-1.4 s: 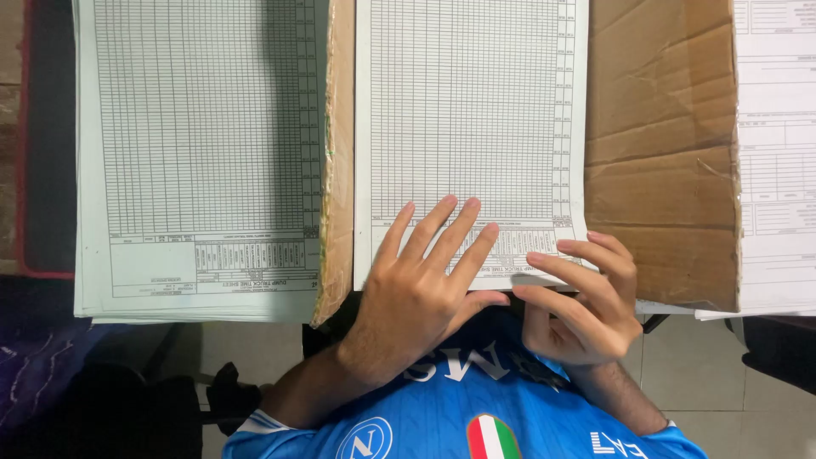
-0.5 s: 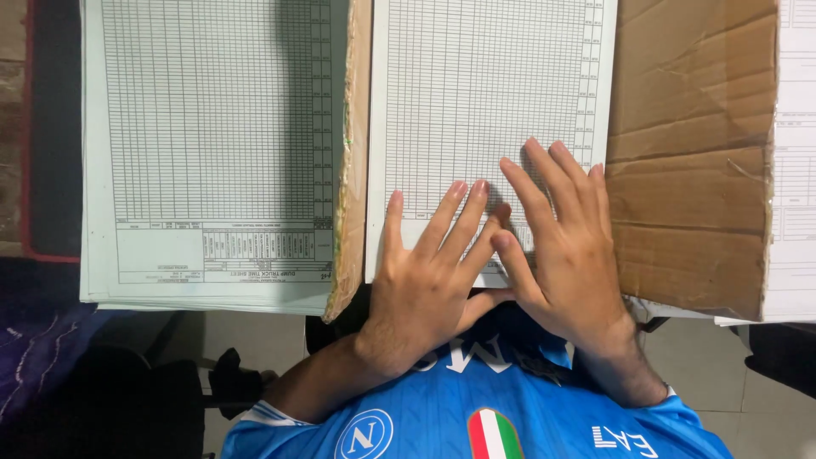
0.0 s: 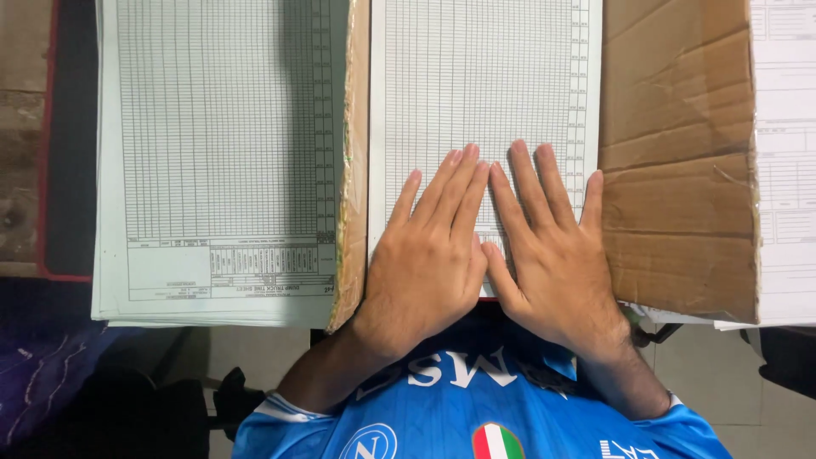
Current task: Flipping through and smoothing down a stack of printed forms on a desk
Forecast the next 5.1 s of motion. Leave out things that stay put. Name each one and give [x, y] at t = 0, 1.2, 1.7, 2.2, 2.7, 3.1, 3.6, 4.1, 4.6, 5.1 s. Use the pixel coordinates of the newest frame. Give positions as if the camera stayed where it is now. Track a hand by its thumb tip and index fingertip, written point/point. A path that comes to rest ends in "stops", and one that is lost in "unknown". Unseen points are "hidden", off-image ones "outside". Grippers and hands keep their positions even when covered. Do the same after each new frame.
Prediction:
white two-part printed form: [788, 159] [788, 159] [788, 159] [788, 159] [815, 170] outside [689, 190] [521, 133] [487, 124] [484, 126]
left hand: [481, 239]/[488, 162] [505, 241]/[493, 147] [505, 239]/[493, 146] [508, 240]/[493, 149] [504, 241]/[491, 150] [508, 240]/[494, 151] [536, 260]/[502, 174] [486, 272]/[488, 268] [480, 311]/[483, 230] [463, 291]/[455, 232]
right hand: [485, 245]/[491, 166] [744, 267]/[739, 225] [731, 289]/[752, 252] [727, 273]/[781, 233] outside outside [734, 327]/[777, 295] [514, 299]/[508, 271] [490, 293]/[495, 242] [490, 294]/[504, 227]

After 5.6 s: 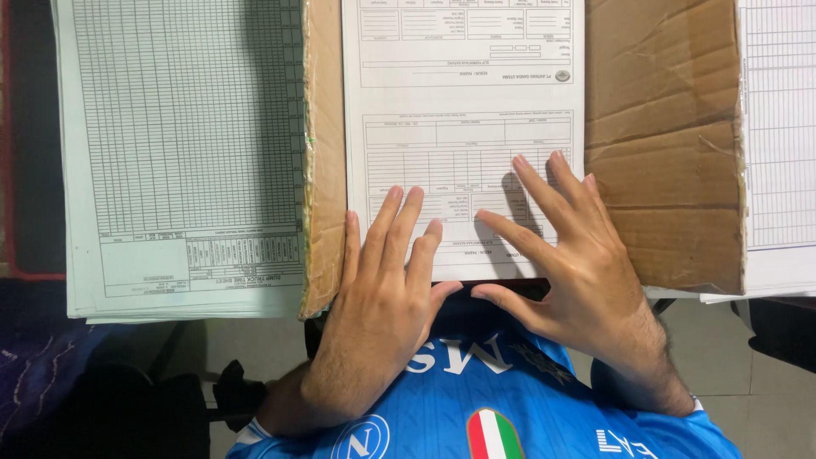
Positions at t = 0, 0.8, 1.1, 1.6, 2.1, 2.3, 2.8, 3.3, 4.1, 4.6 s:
white two-part printed form: [465, 115] [461, 126] [461, 133] [462, 133] [452, 113] stops
green grid time sheet: [181, 143] [181, 143] [181, 143] [181, 143] [181, 143] [181, 143] [181, 143] [181, 143] [181, 143] [91, 230]
left hand: [462, 286]/[437, 223] [454, 275]/[460, 217] [452, 275]/[460, 227] [431, 280]/[444, 219] [469, 227]/[450, 142] [485, 227]/[457, 133] [463, 224]/[439, 137] [279, 349]/[283, 292] [253, 239]/[210, 190] [14, 262]/outside
right hand: [476, 293]/[484, 214] [502, 270]/[544, 182] [500, 266]/[532, 190] [485, 267]/[490, 213] [476, 250]/[489, 229] [494, 224]/[477, 177] [461, 208]/[453, 134] [429, 262]/[420, 154] [430, 266]/[421, 159] [420, 270]/[418, 157]

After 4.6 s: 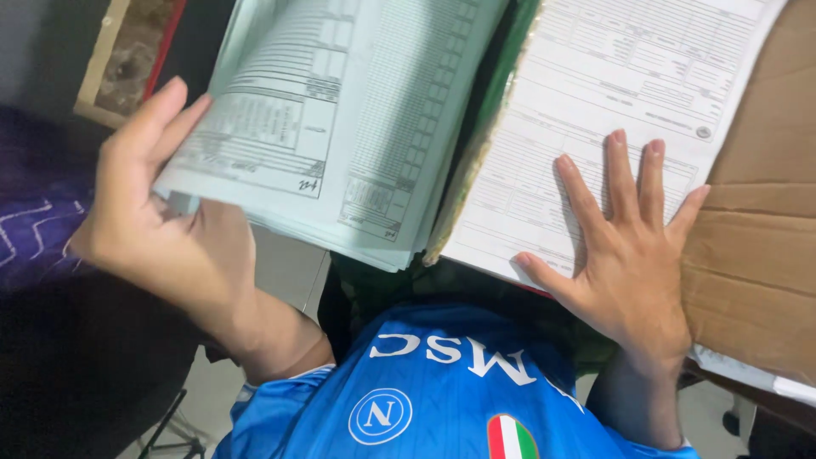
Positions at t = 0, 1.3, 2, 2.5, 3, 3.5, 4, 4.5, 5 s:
green grid time sheet: [274, 108] [608, 162] [606, 160] [602, 160] [609, 149] stops
left hand: [215, 109]/[177, 91] [592, 277]/[616, 254] [584, 270]/[606, 250] [615, 341]/[599, 249] [605, 246]/[611, 207] [574, 241]/[597, 174] [581, 249]/[614, 166] [585, 241]/[617, 163] [589, 241]/[609, 158]
right hand: [519, 261]/[558, 155] [668, 285]/[666, 291] [674, 300]/[655, 300] [696, 341]/[684, 333] [618, 243]/[619, 208] [584, 225]/[592, 173] [584, 241]/[613, 170] [576, 279]/[613, 210] [586, 276]/[618, 210]

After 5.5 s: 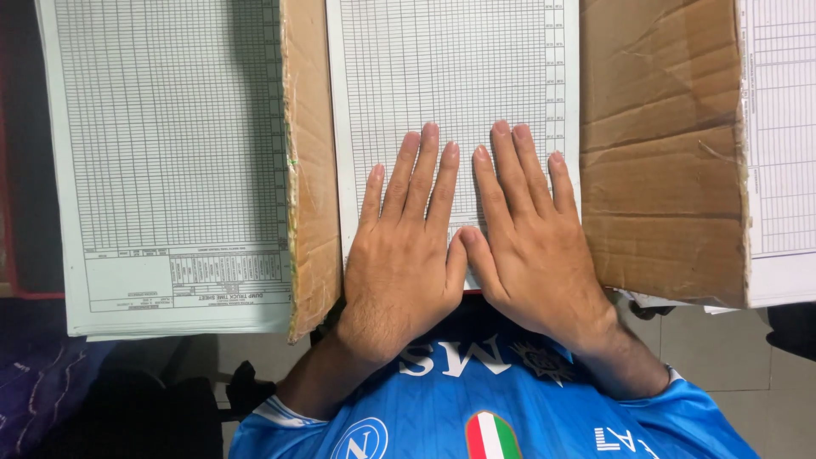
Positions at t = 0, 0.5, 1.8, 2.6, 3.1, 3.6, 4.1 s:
white repair order form: [783, 140] [783, 140] [783, 140] outside [719, 170] [547, 158] [459, 146]
left hand: [466, 232]/[456, 145] [473, 226]/[451, 140] [478, 235]/[465, 144] [486, 244]/[467, 146] [491, 247]/[433, 146] [475, 305]/[473, 302] [400, 293]/[425, 258]
right hand: [465, 229]/[474, 150] [473, 263]/[484, 181] [714, 251]/[790, 173] outside unknown

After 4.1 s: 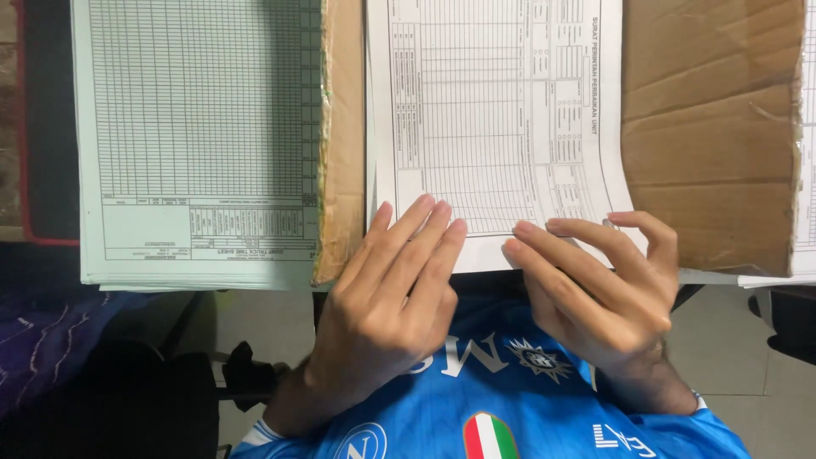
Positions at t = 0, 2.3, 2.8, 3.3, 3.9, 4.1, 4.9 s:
white repair order form: [497, 115] [497, 80] [496, 78] [497, 97] [504, 85] stops
left hand: [432, 259]/[461, 224] [485, 254]/[470, 188] [491, 237]/[470, 185] [500, 236]/[476, 190] [507, 272]/[496, 175] [510, 271]/[487, 171] [516, 217]/[507, 126]

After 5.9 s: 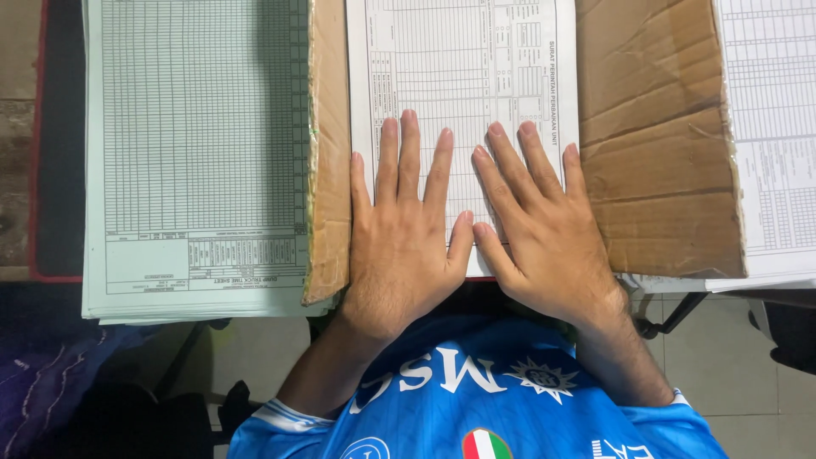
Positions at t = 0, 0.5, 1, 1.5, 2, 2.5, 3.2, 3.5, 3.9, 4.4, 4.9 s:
left hand: [471, 215]/[450, 129] [470, 213]/[437, 131] [469, 219]/[439, 131] [470, 218]/[444, 133] [472, 219]/[448, 134] [472, 219]/[448, 134] [473, 217]/[450, 135] [470, 219]/[459, 175] [463, 276]/[462, 257] [339, 384]/[328, 386] [324, 266]/[262, 217]
right hand: [476, 227]/[474, 150] [476, 227]/[475, 150] [476, 228]/[475, 150] [478, 230]/[474, 150] [478, 231]/[476, 153] [478, 232]/[477, 159] [478, 230]/[475, 158] [478, 231]/[474, 161] [479, 232]/[475, 160] [478, 231]/[475, 160] [486, 238]/[478, 172]

